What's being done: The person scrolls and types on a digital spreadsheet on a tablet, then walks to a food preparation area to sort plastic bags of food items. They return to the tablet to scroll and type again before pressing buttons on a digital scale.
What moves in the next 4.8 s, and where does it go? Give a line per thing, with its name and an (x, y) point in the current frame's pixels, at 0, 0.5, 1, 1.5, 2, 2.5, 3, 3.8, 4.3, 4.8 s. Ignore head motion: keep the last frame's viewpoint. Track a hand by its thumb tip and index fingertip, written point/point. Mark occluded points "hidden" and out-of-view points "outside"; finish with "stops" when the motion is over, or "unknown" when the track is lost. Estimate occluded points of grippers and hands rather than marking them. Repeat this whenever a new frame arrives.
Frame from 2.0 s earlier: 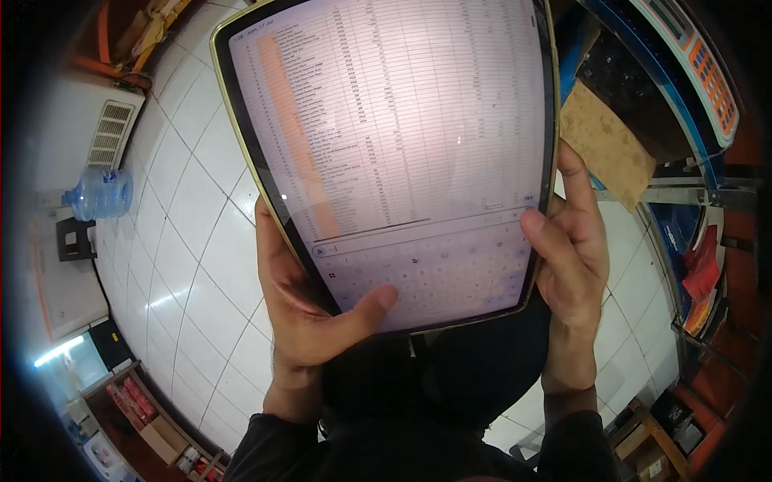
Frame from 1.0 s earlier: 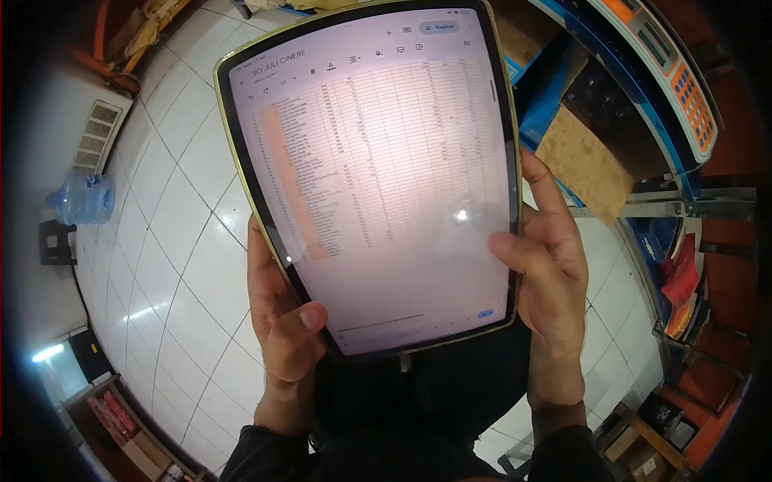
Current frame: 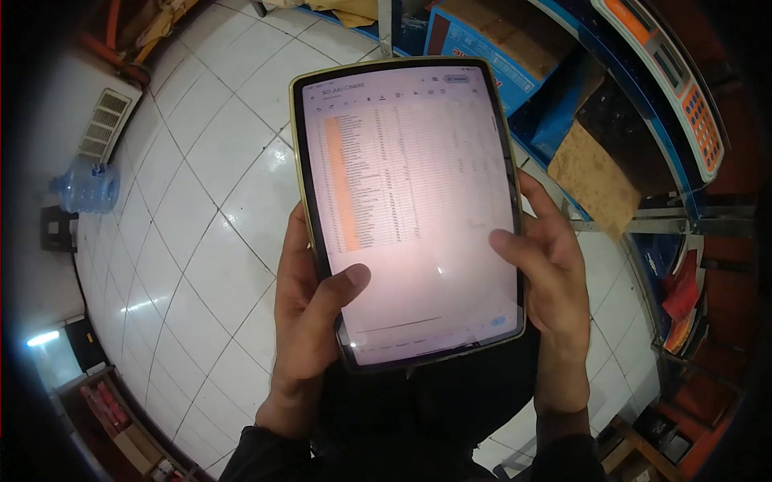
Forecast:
tablet in yellow-green case: (413, 217) (412, 213) (449, 154) (464, 155) (466, 162) (407, 109) (392, 96) (404, 92) (406, 93) (410, 93)
left hand: (360, 273)/(326, 189) (362, 269)/(334, 187) (393, 182)/(307, 102) (383, 192)/(321, 106) (313, 196)/(299, 104) (243, 148)/(274, 97) (256, 148)/(277, 107) (270, 153)/(271, 114) (277, 166)/(270, 108) (288, 185)/(271, 108)
right hand: (495, 234)/(500, 173) (494, 228)/(497, 174) (574, 123)/(539, 77) (562, 106)/(537, 77) (559, 115)/(550, 76) (593, 161)/(554, 111) (502, 135)/(516, 81) (511, 166)/(531, 78) (521, 167)/(536, 83) (525, 190)/(551, 89)

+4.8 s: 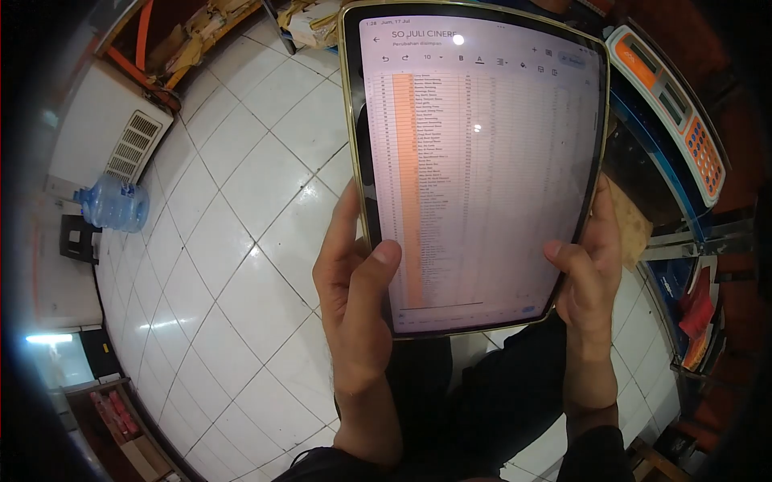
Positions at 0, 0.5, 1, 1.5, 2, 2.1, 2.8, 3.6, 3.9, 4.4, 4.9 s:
tablet in yellow-green case: (475, 175) (475, 174) (483, 182) (503, 187) (506, 189) (504, 189) (495, 197) (491, 215) (484, 222) (487, 228) (517, 230)
left hand: (387, 248)/(357, 176) (388, 251)/(351, 178) (384, 249)/(354, 181) (400, 257)/(369, 181) (401, 263)/(370, 184) (398, 263)/(369, 185) (402, 249)/(371, 183) (395, 250)/(402, 213) (392, 249)/(381, 209) (381, 251)/(375, 223) (358, 247)/(411, 206)
right hand: (555, 247)/(575, 159) (556, 254)/(577, 157) (563, 234)/(576, 166) (580, 224)/(586, 178) (588, 231)/(589, 180) (586, 233)/(588, 180) (575, 229)/(576, 171) (566, 229)/(564, 172) (563, 236)/(562, 175) (566, 241)/(569, 185) (588, 232)/(581, 183)

